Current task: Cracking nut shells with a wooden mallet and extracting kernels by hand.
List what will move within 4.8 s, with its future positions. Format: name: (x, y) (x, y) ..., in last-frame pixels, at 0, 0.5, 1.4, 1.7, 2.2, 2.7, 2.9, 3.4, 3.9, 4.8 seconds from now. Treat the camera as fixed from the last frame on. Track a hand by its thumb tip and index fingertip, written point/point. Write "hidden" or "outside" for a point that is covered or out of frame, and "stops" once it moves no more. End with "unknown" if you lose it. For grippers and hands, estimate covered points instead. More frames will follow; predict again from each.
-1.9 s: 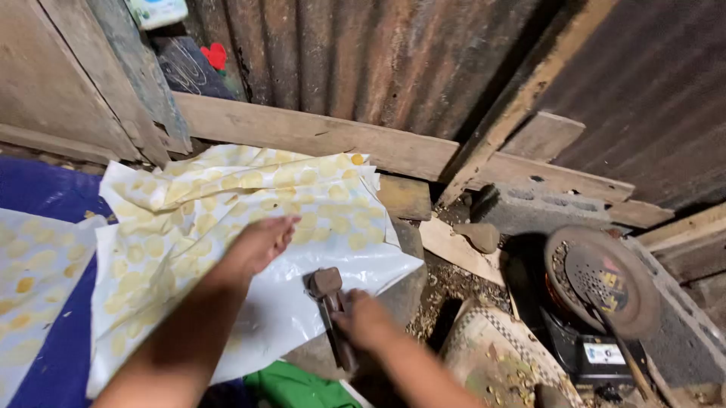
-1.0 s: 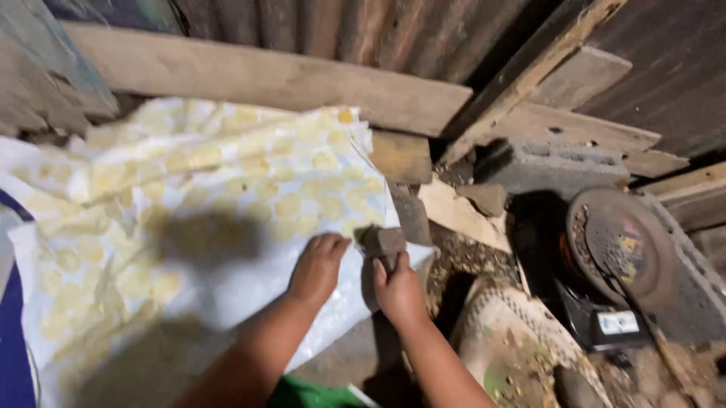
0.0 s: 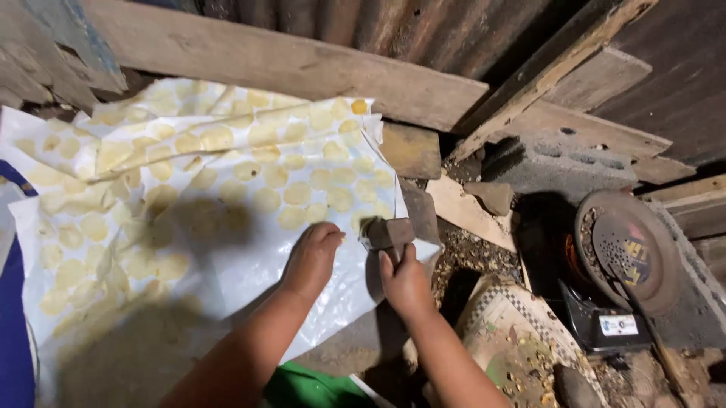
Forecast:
wooden-handled mallet: (396, 244) (383, 254) (378, 240) (370, 247) (394, 216) (410, 210) (362, 229) (361, 232) (388, 222) (328, 236)
left hand: (342, 243)/(343, 236) (334, 252)/(332, 243) (316, 244)/(313, 239) (312, 243)/(316, 236) (326, 230)/(320, 231) (318, 228)/(321, 209) (313, 230)/(313, 212) (297, 238)/(297, 232) (308, 238)/(295, 231) (265, 260)/(268, 253)
right hand: (382, 257)/(402, 252) (367, 262)/(379, 269) (369, 255)/(387, 251) (360, 261)/(383, 253) (374, 221)/(387, 202) (391, 215)/(395, 234) (348, 238)/(359, 253) (348, 247)/(373, 238) (367, 237)/(372, 223) (319, 253)/(342, 251)

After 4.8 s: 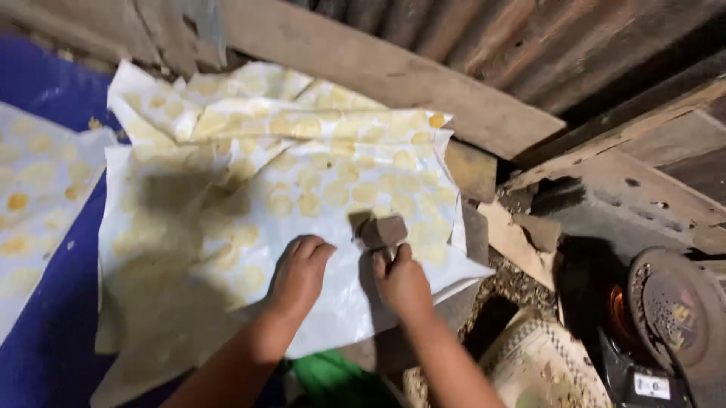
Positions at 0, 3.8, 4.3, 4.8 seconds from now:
wooden-handled mallet: (387, 244) hidden (493, 317) (493, 317)
slotted metal spatula: (678, 360) outside outside (703, 349)
right hand: (377, 259)/(397, 260) (699, 405)/(704, 388) outside/(714, 400) (695, 389)/(694, 382)

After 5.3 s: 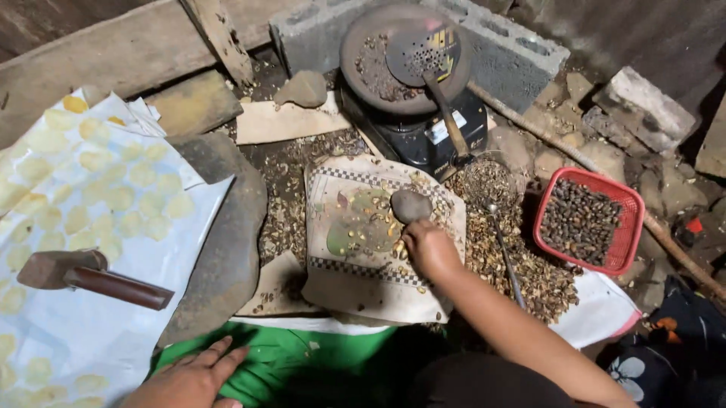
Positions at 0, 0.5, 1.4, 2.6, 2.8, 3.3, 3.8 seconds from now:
left hand: (235, 404)/(240, 350) (234, 403)/(238, 345) (234, 398)/(243, 345) (237, 401)/(245, 346) (265, 402)/(277, 353) (385, 270)/(397, 274) (378, 265)/(387, 270)
right hand: (417, 239)/(416, 242) (437, 228)/(427, 229) (423, 255)/(421, 253) (436, 247)/(425, 242) (420, 256)/(415, 254) (412, 263)/(408, 259) (412, 274)/(414, 258)

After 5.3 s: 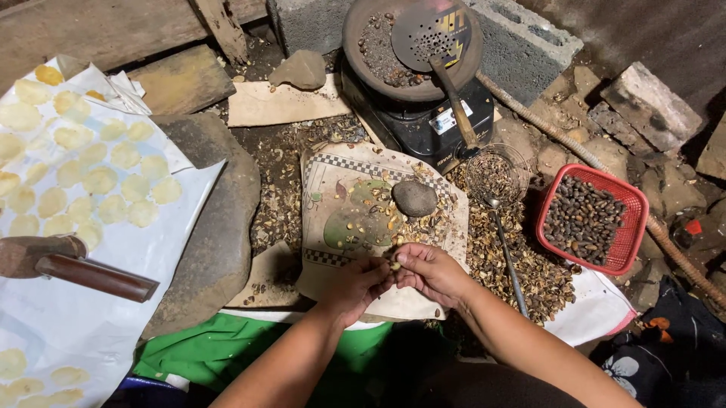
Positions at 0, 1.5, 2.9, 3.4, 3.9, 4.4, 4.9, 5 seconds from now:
wooden-handled mallet: (68, 267) (68, 267) (68, 267) (59, 250) (123, 231) (108, 229) (50, 211) (23, 218)
handful of nut kernels: (392, 264) (295, 254) outside hidden hidden hidden hidden hidden
left hand: (387, 267)/(386, 264) (282, 223)/(308, 202) outside outside/(9, 290) (121, 246)/(122, 239) (21, 269)/(44, 260) (121, 239)/(123, 238) (111, 240)/(116, 236)
right hand: (399, 258)/(395, 259) (357, 206)/(353, 192) (246, 381)/(250, 367) (64, 273)/(80, 244) (122, 257)/(148, 237) (105, 243)/(144, 231) (52, 239)/(89, 238) (33, 236)/(62, 277)

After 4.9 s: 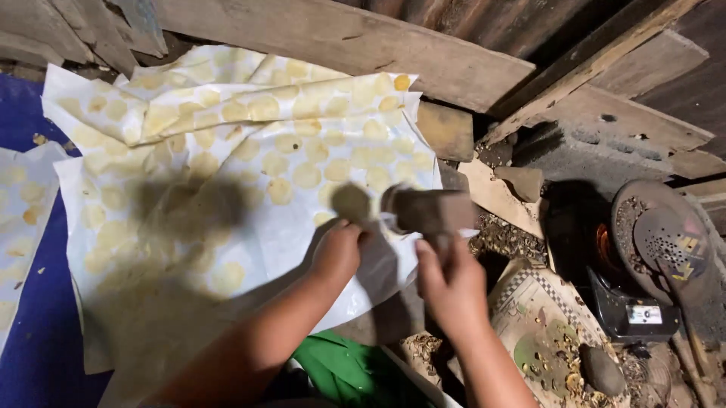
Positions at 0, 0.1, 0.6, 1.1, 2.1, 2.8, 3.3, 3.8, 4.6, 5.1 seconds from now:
wooden-handled mallet: (437, 230) (463, 243) (397, 232) (388, 225) (377, 239) (372, 242) (372, 232) (337, 217) (336, 213) (333, 201)
left hand: (363, 239)/(363, 239) (359, 237)/(360, 234) (283, 219)/(298, 215) (313, 249)/(315, 243) (307, 244)/(314, 235) (263, 227)/(270, 211) (300, 221)/(300, 213) (256, 227)/(259, 211) (264, 210)/(268, 208) (262, 214)/(268, 211)
right hand: (414, 247)/(426, 260) (439, 252)/(429, 293) (385, 247)/(403, 239) (378, 240)/(397, 235) (369, 258)/(380, 251) (364, 259)/(382, 255) (351, 252)/(372, 246) (326, 233)/(348, 224) (320, 231)/(341, 223) (316, 219)/(335, 212)

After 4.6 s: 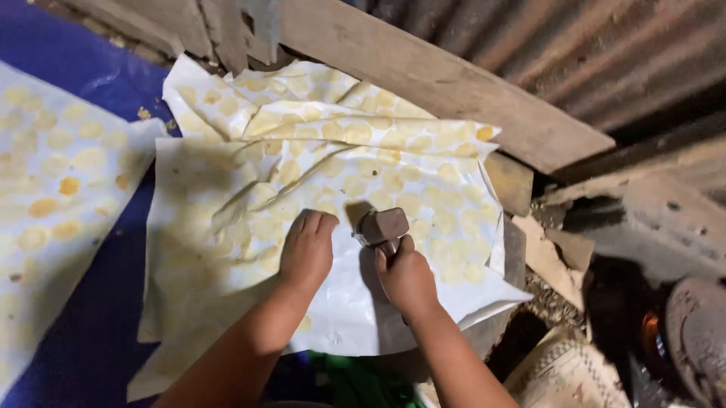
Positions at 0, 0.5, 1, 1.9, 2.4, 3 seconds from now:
wooden-handled mallet: (388, 240) (387, 228) (383, 252) (385, 267) (372, 249) (464, 284)
white plastic sheet with flattened kernels: (331, 247) (331, 247) (331, 247) (326, 262) (313, 251) (316, 227)
left hand: (333, 225)/(336, 224) (329, 228)/(334, 226) (175, 217)/(182, 204) (92, 165)/(103, 170) (288, 236)/(277, 198) (327, 213)/(319, 170)
right hand: (378, 256)/(398, 252) (376, 243)/(393, 241) (380, 251)/(388, 252) (533, 204)/(523, 209) (355, 287)/(389, 248) (461, 306)/(479, 297)

